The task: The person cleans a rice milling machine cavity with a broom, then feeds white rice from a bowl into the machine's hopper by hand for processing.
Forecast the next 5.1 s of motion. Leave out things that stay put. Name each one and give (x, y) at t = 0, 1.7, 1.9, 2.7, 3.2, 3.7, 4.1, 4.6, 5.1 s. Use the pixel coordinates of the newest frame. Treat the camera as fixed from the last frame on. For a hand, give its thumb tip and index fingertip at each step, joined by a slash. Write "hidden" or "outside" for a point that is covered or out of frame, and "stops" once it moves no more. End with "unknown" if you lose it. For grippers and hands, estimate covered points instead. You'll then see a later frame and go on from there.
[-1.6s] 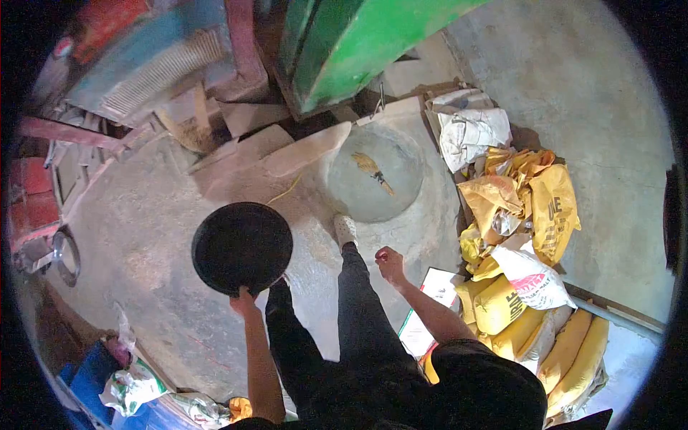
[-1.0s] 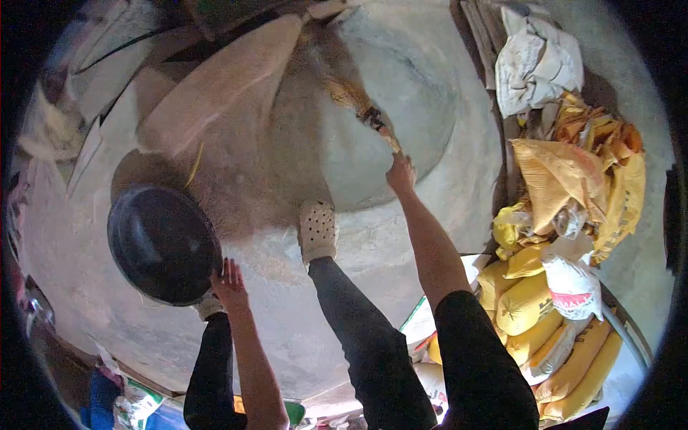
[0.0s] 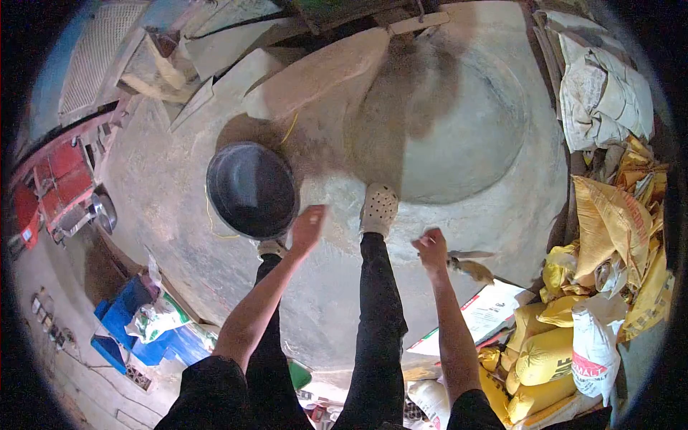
black plastic basin: (253, 190) (264, 182) (263, 178) (166, 296) (130, 290) (101, 258) (95, 232) (102, 216) (98, 219)
stainless steel basin: (103, 211) (103, 211) (103, 211) (103, 211) (103, 211) (103, 211) (103, 211) (103, 211) (124, 211)
left hand: (323, 213)/(324, 211) (245, 223)/(246, 226) (250, 223)/(254, 223) (169, 321)/(174, 319) (137, 310)/(139, 311) (104, 270)/(106, 270) (97, 241)/(101, 243) (101, 235)/(104, 236) (117, 228)/(121, 228)
right hand: (414, 244)/(425, 240) (373, 260)/(378, 257) (415, 269)/(415, 271) (327, 313)/(336, 305) (196, 292)/(202, 291) (109, 230)/(114, 227) (94, 222)/(100, 220) (101, 211)/(100, 211) (96, 215)/(95, 215)

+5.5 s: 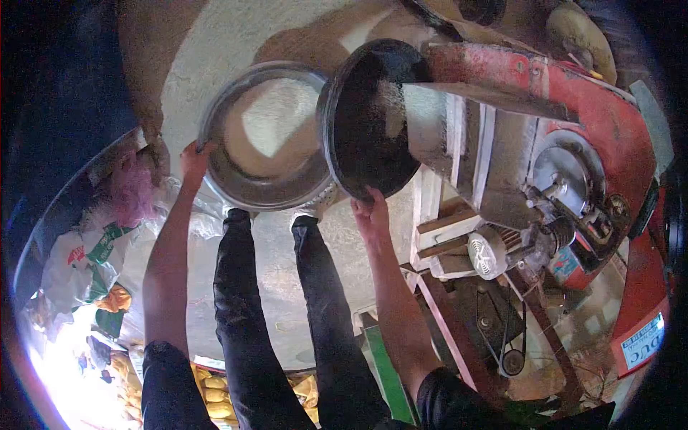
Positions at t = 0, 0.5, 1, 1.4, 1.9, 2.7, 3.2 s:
black plastic basin: (372, 118) (355, 108) (366, 103) stops
stainless steel basin: (269, 135) (227, 154) (227, 154) (217, 171) (226, 333) outside hidden
left hand: (211, 144)/(204, 146) (165, 165)/(156, 162) (166, 161)/(155, 157) (148, 183)/(141, 179) (119, 388)/(108, 371) unknown
right hand: (370, 188)/(369, 189) (368, 166)/(364, 166) (286, 159)/(292, 169) (282, 189)/(292, 188) (387, 376)/(386, 358) outside unknown

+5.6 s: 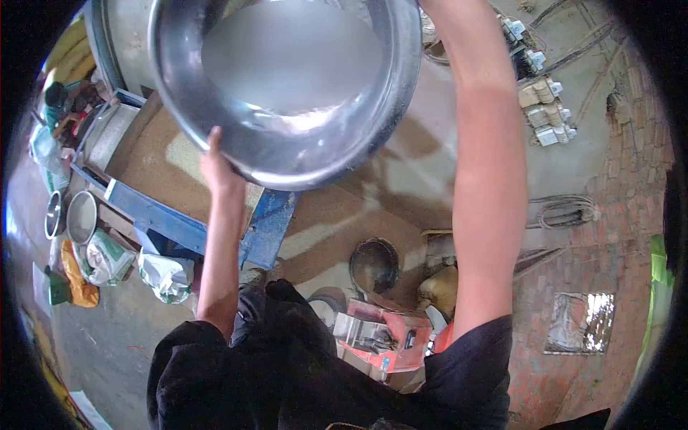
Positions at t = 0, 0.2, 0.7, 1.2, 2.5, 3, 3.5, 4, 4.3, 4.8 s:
stainless steel basin: hidden (233, 74) (96, 82) (103, 88) (105, 53) (105, 52) (113, 56) (94, 74) (98, 76) (100, 75)

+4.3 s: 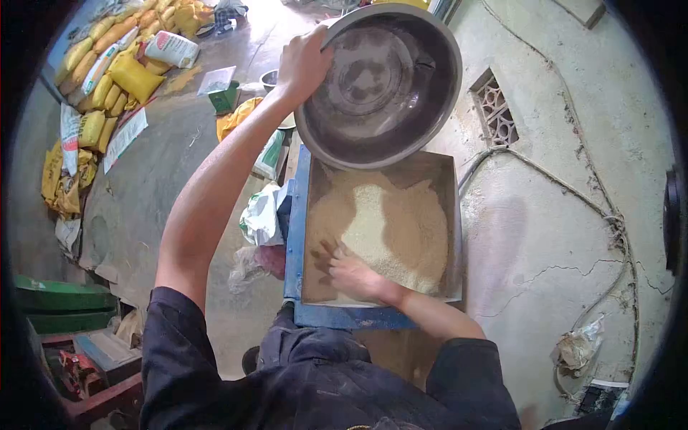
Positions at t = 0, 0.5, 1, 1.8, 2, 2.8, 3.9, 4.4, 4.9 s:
stainless steel basin: (377, 86) (378, 89) (382, 86) (383, 84) (388, 85) (363, 90) (366, 83) (376, 86) (376, 88)
left hand: (331, 46)/(325, 34) (335, 46)/(324, 33) (335, 45)/(328, 33) (328, 48)/(320, 38) (334, 49)/(324, 38) (316, 55)/(306, 42) (307, 51)/(297, 47) (315, 55)/(306, 50) (314, 60)/(306, 57)
right hand: (328, 279)/(327, 269) (330, 283)/(337, 284) (357, 258)/(361, 261) (313, 276)/(313, 246) (335, 261)/(329, 234) (404, 240)/(427, 254) (418, 228)/(440, 250) (400, 225)/(425, 231) (414, 208)/(425, 198)

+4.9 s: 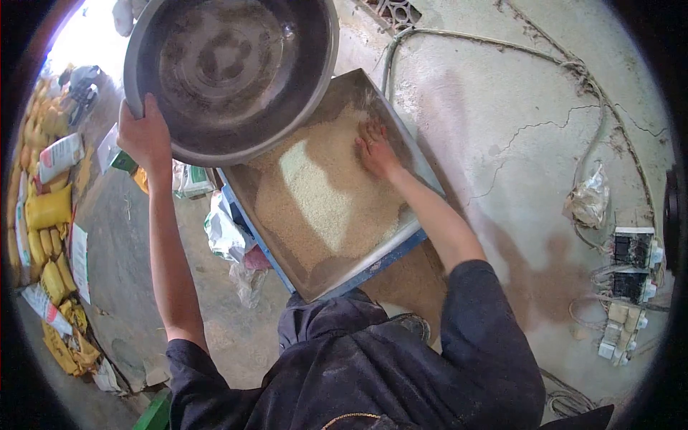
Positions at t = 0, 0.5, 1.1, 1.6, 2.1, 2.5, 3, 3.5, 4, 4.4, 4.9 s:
black plastic basin: hidden hidden hidden hidden hidden (328, 346) (328, 346) (328, 346) (328, 346) (336, 336) (340, 329)
stainless steel basin: (230, 64) (230, 63) (238, 59) (240, 64) (228, 59) (265, 74) (406, 317) (333, 353) (319, 349) (311, 349) (321, 349)
left hand: (148, 93)/(140, 96) (149, 95)/(142, 101) (151, 81)/(141, 85) (146, 80)/(133, 85) (138, 78)/(124, 79) (142, 90)/(135, 88) (350, 323)/(336, 298) (342, 346)/(344, 339) (328, 329)/(324, 323) (319, 326)/(315, 318) (332, 308)/(336, 304)
right hand: (353, 145)/(358, 128) (322, 127)/(333, 118) (285, 142)/(293, 131) (280, 189)/(279, 180) (269, 223)/(271, 221) (298, 230)/(302, 217) (372, 374)/(377, 356) (304, 364)/(303, 361) (294, 356)/(293, 354) (283, 355)/(284, 353) (298, 356)/(298, 353)

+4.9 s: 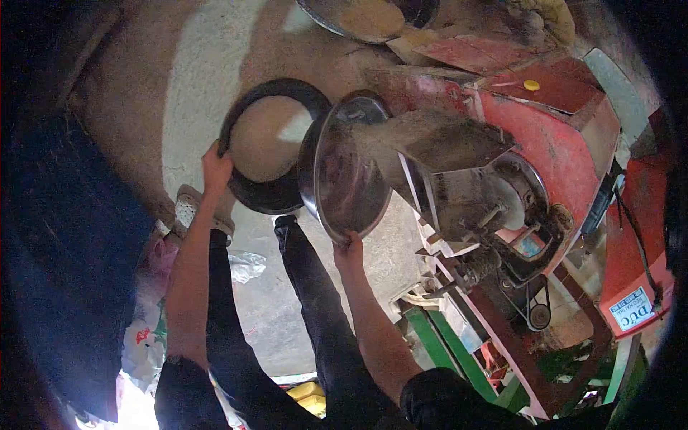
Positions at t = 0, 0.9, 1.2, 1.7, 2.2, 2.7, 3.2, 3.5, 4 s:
black plastic basin: (274, 145) (198, 170) (164, 246) hidden hidden hidden hidden hidden hidden
left hand: (228, 152)/(225, 139) (159, 201)/(154, 201) (135, 278)/(130, 261) unknown
right hand: (348, 230)/(344, 224) (339, 207)/(341, 214) (324, 219)/(329, 218) (365, 429)/(356, 400) unknown

